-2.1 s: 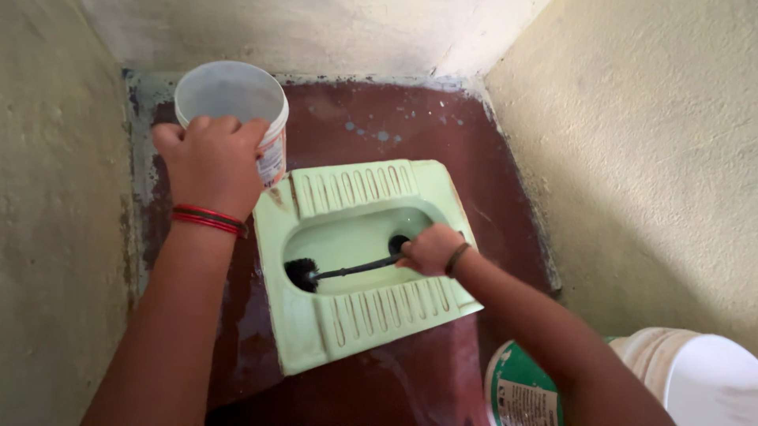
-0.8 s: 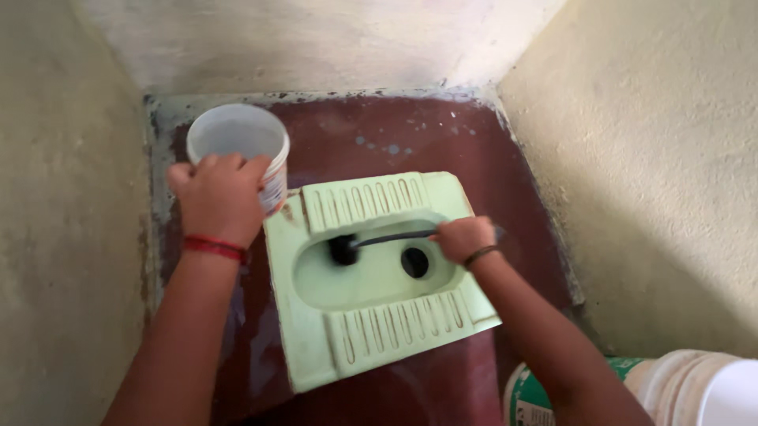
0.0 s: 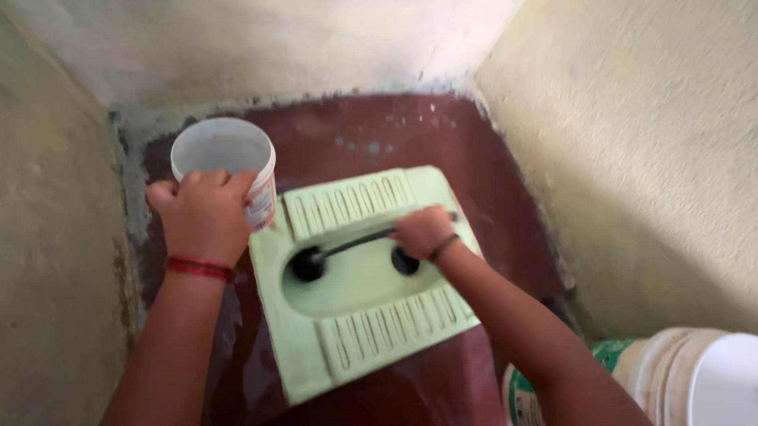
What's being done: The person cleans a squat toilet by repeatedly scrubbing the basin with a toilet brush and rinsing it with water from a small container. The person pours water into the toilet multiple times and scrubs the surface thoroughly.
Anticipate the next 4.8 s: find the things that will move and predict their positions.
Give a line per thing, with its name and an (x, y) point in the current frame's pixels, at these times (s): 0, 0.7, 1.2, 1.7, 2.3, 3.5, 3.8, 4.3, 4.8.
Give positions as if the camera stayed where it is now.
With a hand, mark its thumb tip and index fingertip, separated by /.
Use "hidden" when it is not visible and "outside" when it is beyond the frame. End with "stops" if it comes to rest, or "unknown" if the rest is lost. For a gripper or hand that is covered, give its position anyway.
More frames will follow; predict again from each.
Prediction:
black toilet brush: (367, 239) (358, 264) (423, 279) (462, 243) (461, 254) (474, 252) (460, 236) (401, 292) (500, 205)
small white and orange plastic container: (227, 175) (240, 161) (226, 160) (231, 159) (204, 158) (234, 151) (229, 152) (239, 151) (241, 152)
left hand: (252, 203)/(251, 185) (262, 187)/(264, 173) (237, 176)/(254, 165) (244, 174)/(261, 163) (224, 178)/(236, 162) (248, 164)/(264, 154) (243, 166)/(260, 156) (250, 164)/(268, 153) (252, 170)/(265, 163)
right hand: (399, 238)/(420, 234) (390, 267)/(410, 268) (448, 281)/(467, 273) (476, 248)/(484, 254) (475, 263)/(495, 274) (491, 250)/(506, 246) (483, 244)/(492, 243) (434, 292)/(467, 300) (542, 229)/(557, 240)

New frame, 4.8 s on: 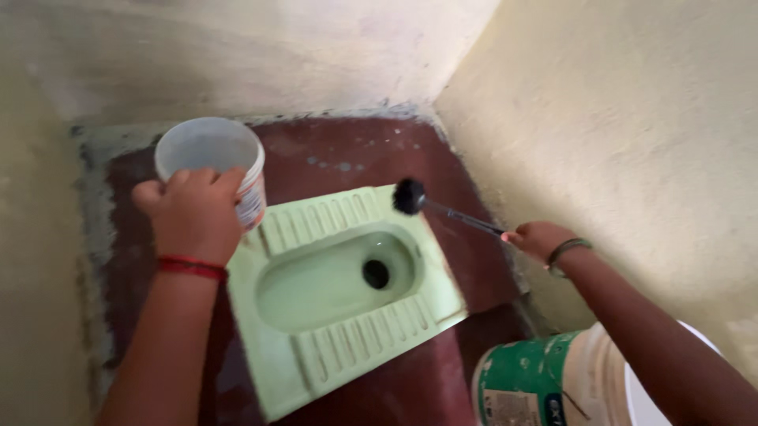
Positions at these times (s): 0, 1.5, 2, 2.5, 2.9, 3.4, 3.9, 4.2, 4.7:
black toilet brush: (464, 219) (438, 252) (329, 291) (324, 307) (346, 300) (341, 303) (346, 259) (332, 331) (296, 304)
small white and orange plastic container: (214, 175) (209, 179) (193, 178) (196, 178) (187, 172) (187, 175) (180, 165) (167, 165) (162, 167)
left hand: (226, 192)/(239, 185) (238, 199)/(237, 184) (215, 192)/(223, 183) (228, 211)/(224, 185) (222, 207)/(218, 180) (218, 197)/(216, 177) (214, 194)/(213, 171) (205, 184)/(198, 170) (197, 194)/(194, 174)
right hand: (503, 240)/(517, 250) (464, 266)/(476, 268) (371, 289)/(384, 288) (380, 301)/(392, 299) (395, 297)/(404, 298) (394, 298)/(400, 300) (404, 275)/(412, 272) (385, 313)/(394, 304) (359, 294)/(372, 290)

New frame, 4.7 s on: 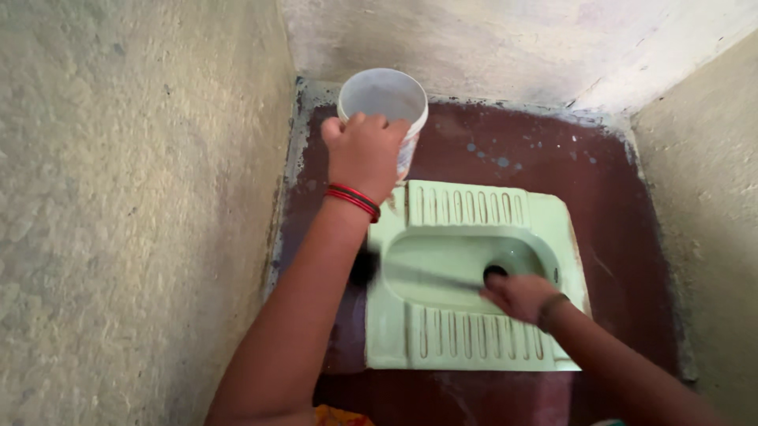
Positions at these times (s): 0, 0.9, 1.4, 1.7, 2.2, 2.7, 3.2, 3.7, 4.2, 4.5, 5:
black toilet brush: (432, 279) (454, 240) (526, 228) (492, 231) (618, 272) (467, 239) (605, 262) (665, 325) stops
small white and orange plastic container: (383, 123) (401, 125) (393, 126) (400, 136) (414, 159) (414, 173) (410, 183) (416, 192) outside outside outside
left hand: (399, 153)/(405, 136) (413, 157)/(422, 140) (403, 148)/(412, 140) (414, 164)/(420, 150) (427, 198)/(427, 169) (417, 193)/(425, 181) (408, 207)/(418, 187) (404, 214)/(420, 203) (574, 269)/(583, 238) (693, 399)/(697, 369) outside/(730, 417)
right hand: (489, 295)/(501, 296) (492, 263)/(504, 267) (542, 268)/(543, 276) (501, 273)/(501, 280) (595, 294)/(587, 303) (494, 276)/(494, 281) (600, 296)/(598, 309) (575, 256)/(610, 229) outside outside outside

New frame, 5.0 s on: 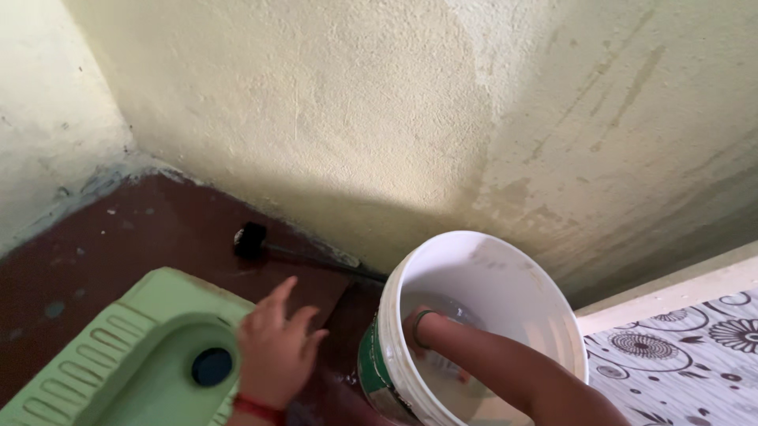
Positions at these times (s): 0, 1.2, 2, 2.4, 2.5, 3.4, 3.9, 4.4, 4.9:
small white and orange plastic container: (450, 346) (117, 348) outside outside outside outside outside outside outside
left hand: (321, 332)/(308, 308) outside outside outside outside outside outside outside outside
right hand: (420, 355)/(415, 339) (46, 340)/(57, 295) outside outside outside outside outside outside (51, 347)/(54, 355)

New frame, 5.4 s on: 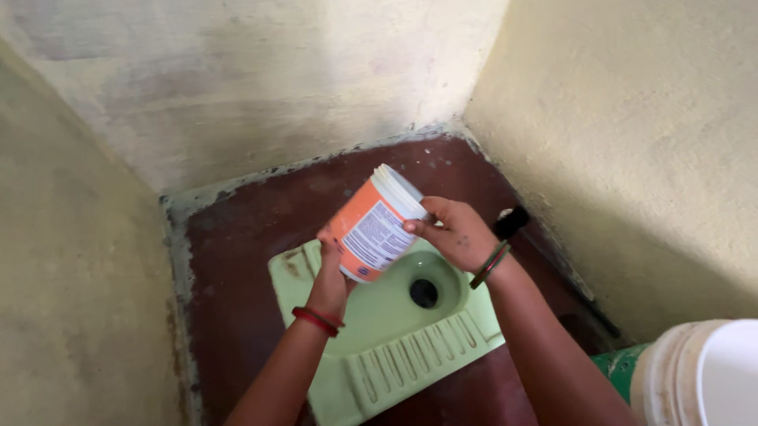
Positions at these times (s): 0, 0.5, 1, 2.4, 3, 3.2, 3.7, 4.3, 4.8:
small white and orange plastic container: (374, 224) (485, 198) (551, 214) outside outside (709, 246) (354, 221) (355, 191) (415, 171)
left hand: (322, 234)/(343, 216) (369, 269)/(332, 241) (367, 279)/(334, 248) (341, 301)/(320, 267) (365, 273)/(331, 241) (398, 265)/(369, 223) (375, 269)/(333, 183) (376, 228)/(311, 166) (396, 239)/(392, 213)
right hand: (407, 225)/(419, 223) (486, 194)/(499, 185) (581, 203)/(588, 185) outside/(598, 413) outside outside/(755, 241) (382, 238)/(357, 196) (361, 253)/(392, 160) (403, 215)/(451, 145)

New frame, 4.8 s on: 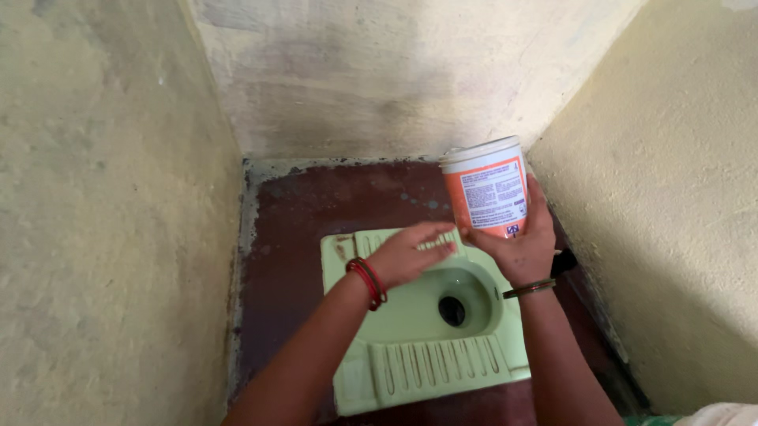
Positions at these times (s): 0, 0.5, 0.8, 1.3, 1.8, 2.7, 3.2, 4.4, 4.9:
small white and orange plastic container: (488, 192) (536, 194) (571, 195) (623, 201) (611, 200) (518, 193) (496, 197) (574, 306) (616, 305)
left hand: (455, 249)/(455, 226) (373, 196)/(364, 188) (372, 202)/(363, 194) (368, 204)/(360, 197) (374, 202)/(365, 194) (373, 198)/(364, 192) (372, 196)/(363, 190) (367, 198)/(358, 192) (363, 202)/(354, 195)
right hand: (467, 228)/(527, 176) (514, 230)/(575, 181) (548, 227)/(620, 187) (589, 231)/(677, 199) (588, 232)/(665, 195) (505, 232)/(557, 175) (487, 244)/(534, 177) (629, 364)/(564, 261) (653, 354)/(616, 266)

